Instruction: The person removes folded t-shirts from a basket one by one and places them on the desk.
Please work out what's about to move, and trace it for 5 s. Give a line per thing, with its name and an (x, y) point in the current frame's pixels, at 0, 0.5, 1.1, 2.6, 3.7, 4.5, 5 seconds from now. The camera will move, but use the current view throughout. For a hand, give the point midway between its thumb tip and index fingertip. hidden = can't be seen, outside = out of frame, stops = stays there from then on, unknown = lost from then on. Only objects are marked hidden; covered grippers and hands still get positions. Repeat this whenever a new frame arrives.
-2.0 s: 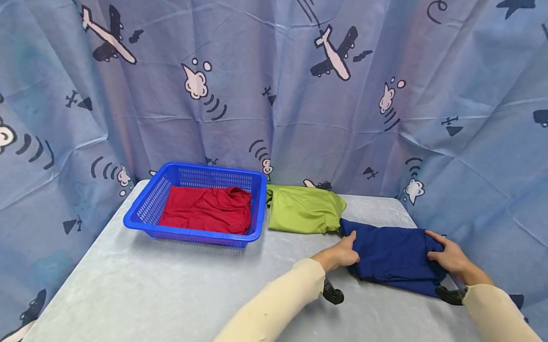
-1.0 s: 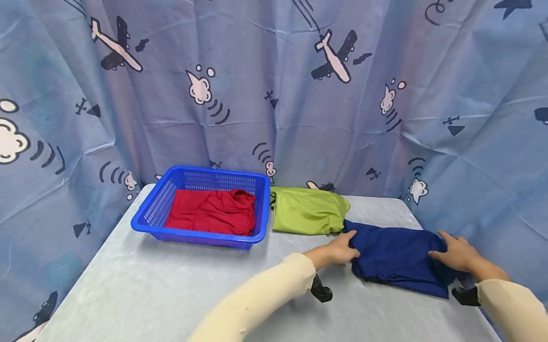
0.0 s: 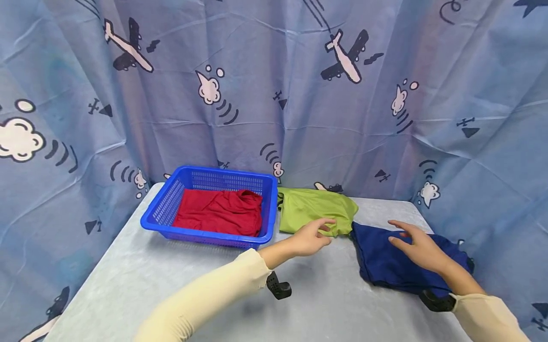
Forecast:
left hand: (344, 230) (326, 228) (282, 214) (202, 199) (206, 204) (207, 208) (206, 201)
right hand: (395, 229) (357, 222) (314, 219) (248, 199) (247, 204) stops

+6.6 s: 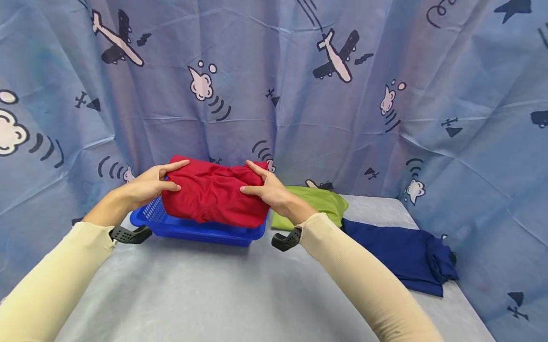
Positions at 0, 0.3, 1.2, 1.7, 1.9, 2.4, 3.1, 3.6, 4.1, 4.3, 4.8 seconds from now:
red folded t-shirt: (215, 192) (222, 190) (258, 191) (278, 195) (287, 198) (309, 207) (324, 235) (321, 267) (317, 271) stops
left hand: (196, 175) (202, 172) (232, 172) (252, 176) (259, 179) (279, 186) (295, 215) (295, 248) (286, 257) stops
right hand: (252, 176) (261, 172) (296, 171) (316, 176) (324, 178) (347, 187) (360, 217) (351, 247) (348, 257) (347, 259) (347, 261)

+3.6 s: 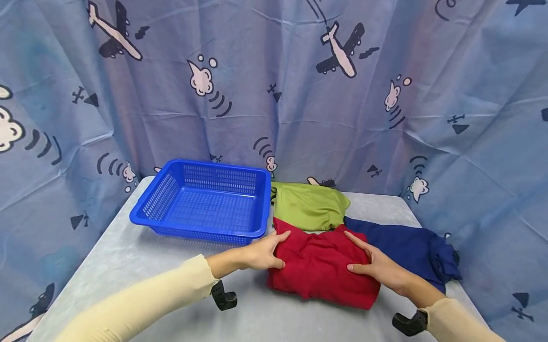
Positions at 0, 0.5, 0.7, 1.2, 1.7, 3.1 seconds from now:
left hand: (296, 248) (288, 256) (286, 256) stops
right hand: (354, 247) (351, 256) (349, 258) stops

